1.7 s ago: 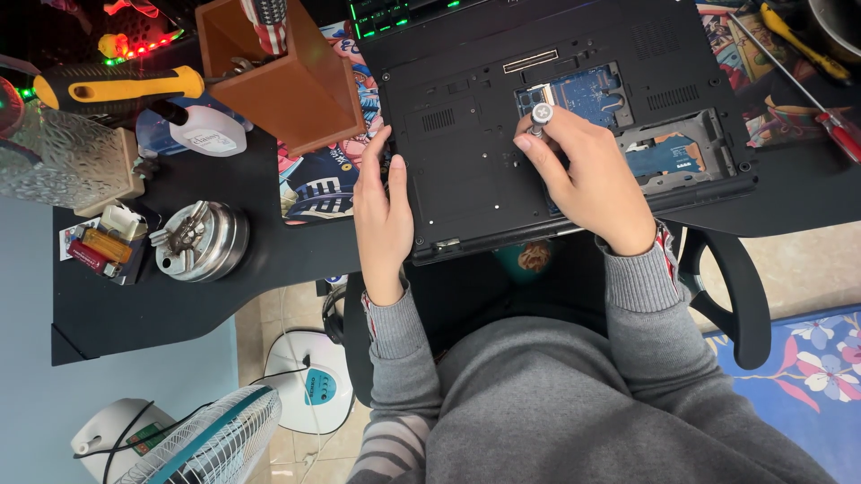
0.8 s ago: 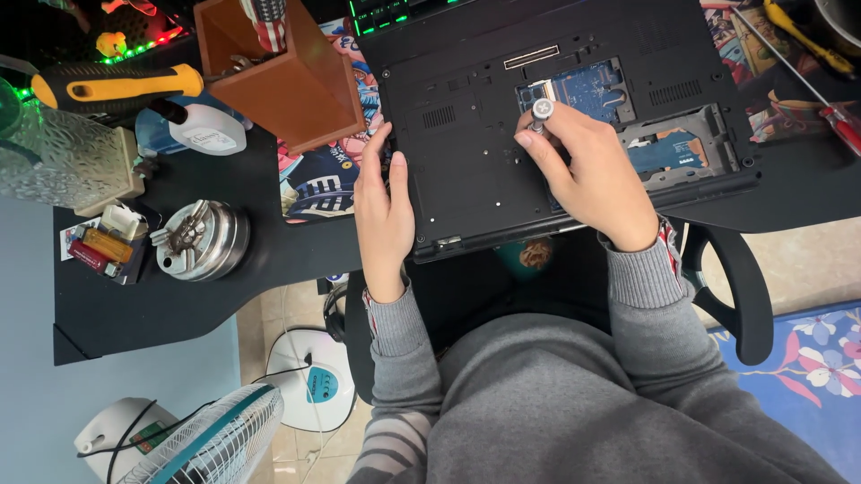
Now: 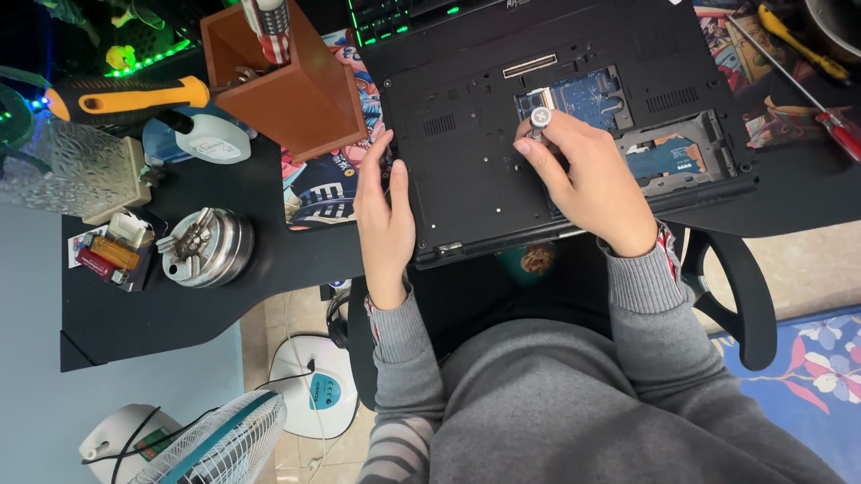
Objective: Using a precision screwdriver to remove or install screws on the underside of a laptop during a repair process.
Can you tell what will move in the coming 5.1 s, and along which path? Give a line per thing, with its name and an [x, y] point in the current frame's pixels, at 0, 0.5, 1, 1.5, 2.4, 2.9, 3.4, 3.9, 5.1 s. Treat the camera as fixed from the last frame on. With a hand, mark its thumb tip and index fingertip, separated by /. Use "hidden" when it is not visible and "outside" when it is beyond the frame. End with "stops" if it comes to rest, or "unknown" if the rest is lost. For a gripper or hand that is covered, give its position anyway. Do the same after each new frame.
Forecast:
silver precision screwdriver: [540, 124] [538, 124] [539, 125] [538, 125] [560, 121] [557, 125] [553, 127] [541, 135] [539, 140]
left hand: [395, 164]/[394, 129] [542, 208]/[542, 140] [431, 187]/[437, 157] [412, 181]/[415, 148] [410, 181]/[417, 151] [410, 180]/[417, 150] [410, 180]/[417, 150] [474, 199]/[483, 159] [409, 179]/[412, 149]
right hand: [521, 139]/[516, 139] [528, 140]/[520, 149] [520, 140]/[513, 141] [518, 142]/[521, 149] [528, 140]/[532, 148] [524, 147]/[532, 154] [521, 145]/[526, 147] stops

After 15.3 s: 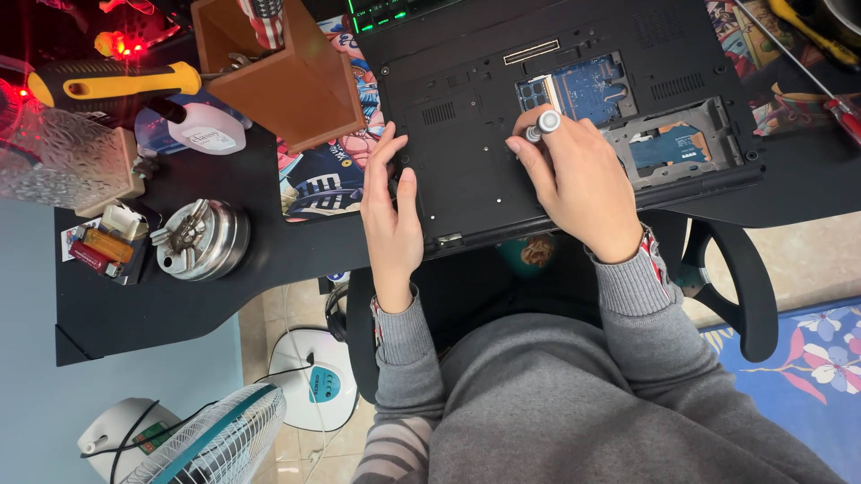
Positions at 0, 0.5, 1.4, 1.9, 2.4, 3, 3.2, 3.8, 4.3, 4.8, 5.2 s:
silver precision screwdriver: [542, 126] [543, 126] [542, 125] [559, 126] [572, 149] [553, 163] [546, 173] [546, 171] stops
left hand: [403, 169]/[408, 138] [404, 170]/[407, 138] [404, 169]/[409, 138] [403, 169]/[408, 139] [404, 169]/[408, 140] [403, 174]/[409, 143] [446, 196]/[464, 161] [479, 236]/[499, 220] [382, 169]/[371, 142] [389, 174]/[390, 149] [389, 174]/[390, 149]
right hand: [514, 140]/[511, 136] [515, 139]/[511, 136] [514, 141]/[513, 135] [544, 129]/[526, 116] [555, 151]/[543, 167] [529, 177]/[526, 180] [527, 184]/[528, 192] [527, 182]/[529, 191] [525, 183]/[521, 181] stops

